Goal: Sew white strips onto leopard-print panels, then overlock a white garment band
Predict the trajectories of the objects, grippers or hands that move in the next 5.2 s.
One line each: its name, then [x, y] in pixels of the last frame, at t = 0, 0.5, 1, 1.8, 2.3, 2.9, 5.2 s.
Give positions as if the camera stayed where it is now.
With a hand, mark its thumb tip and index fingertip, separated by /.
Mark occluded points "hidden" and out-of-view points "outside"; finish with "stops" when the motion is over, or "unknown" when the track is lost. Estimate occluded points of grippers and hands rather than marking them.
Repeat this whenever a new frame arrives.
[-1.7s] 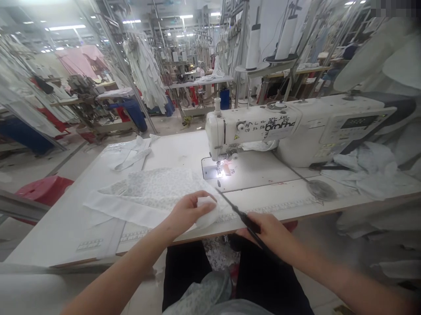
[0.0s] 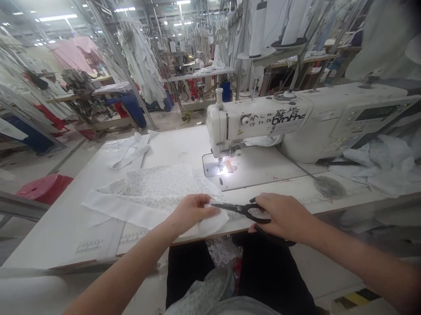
black scissors: [245, 210] [269, 177] [265, 177] stops
leopard-print panel with white strip: [155, 196] [156, 196] [157, 194] [160, 194] [165, 192] [178, 222] hidden
left hand: [219, 211]/[216, 210] [200, 201]/[200, 204] [209, 202]/[208, 203] [211, 216]/[222, 207] [225, 214]/[238, 213] [227, 241]/[231, 236] unknown
right hand: [249, 226]/[261, 215] [267, 189]/[278, 187] [231, 206]/[233, 206] [232, 215]/[238, 209] [237, 218]/[240, 211] [230, 236]/[234, 228] [234, 261]/[227, 258]

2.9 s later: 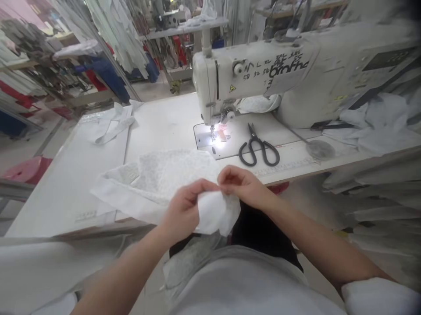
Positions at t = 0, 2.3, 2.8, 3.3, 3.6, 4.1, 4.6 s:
right hand: [218, 194]/[223, 189] [223, 216]/[217, 215] [321, 120]/[318, 113] [254, 187]/[245, 181] [243, 200]/[240, 204] [241, 195]/[238, 203] [238, 200]/[233, 201]

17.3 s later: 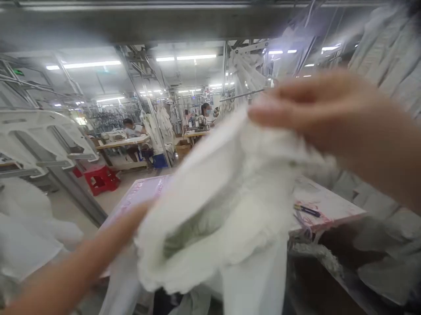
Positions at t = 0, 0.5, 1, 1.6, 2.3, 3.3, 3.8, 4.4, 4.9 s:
white garment with elastic band: hidden hidden [153, 252] [144, 246] [176, 215] [186, 205] [180, 206] [179, 213] [182, 234]

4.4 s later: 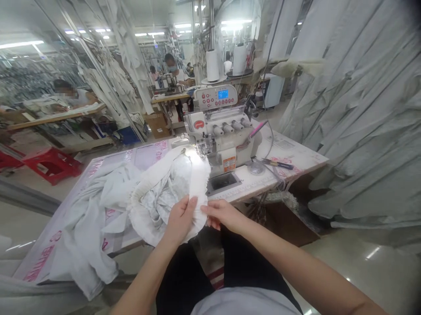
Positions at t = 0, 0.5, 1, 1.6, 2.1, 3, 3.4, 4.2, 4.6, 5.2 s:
white garment with elastic band: [135, 203] [144, 226] [150, 227] [139, 222] [138, 207] [142, 186] [141, 193] [148, 219] [142, 212] [149, 206]
left hand: [196, 196]/[198, 205] [213, 276]/[213, 275] [223, 304]/[227, 291] [177, 195]/[172, 207] [169, 180]/[162, 194] [175, 159]/[176, 161] [204, 206]/[202, 219] [220, 307]/[225, 310] [180, 203]/[175, 198] unknown
right hand: [199, 207]/[206, 216] [211, 291]/[221, 297] [212, 274]/[219, 279] [209, 261]/[223, 268] [210, 238]/[221, 247] [198, 173]/[203, 183] [200, 178]/[206, 185] [209, 257]/[219, 268] [218, 261]/[226, 276] [210, 229]/[218, 243]

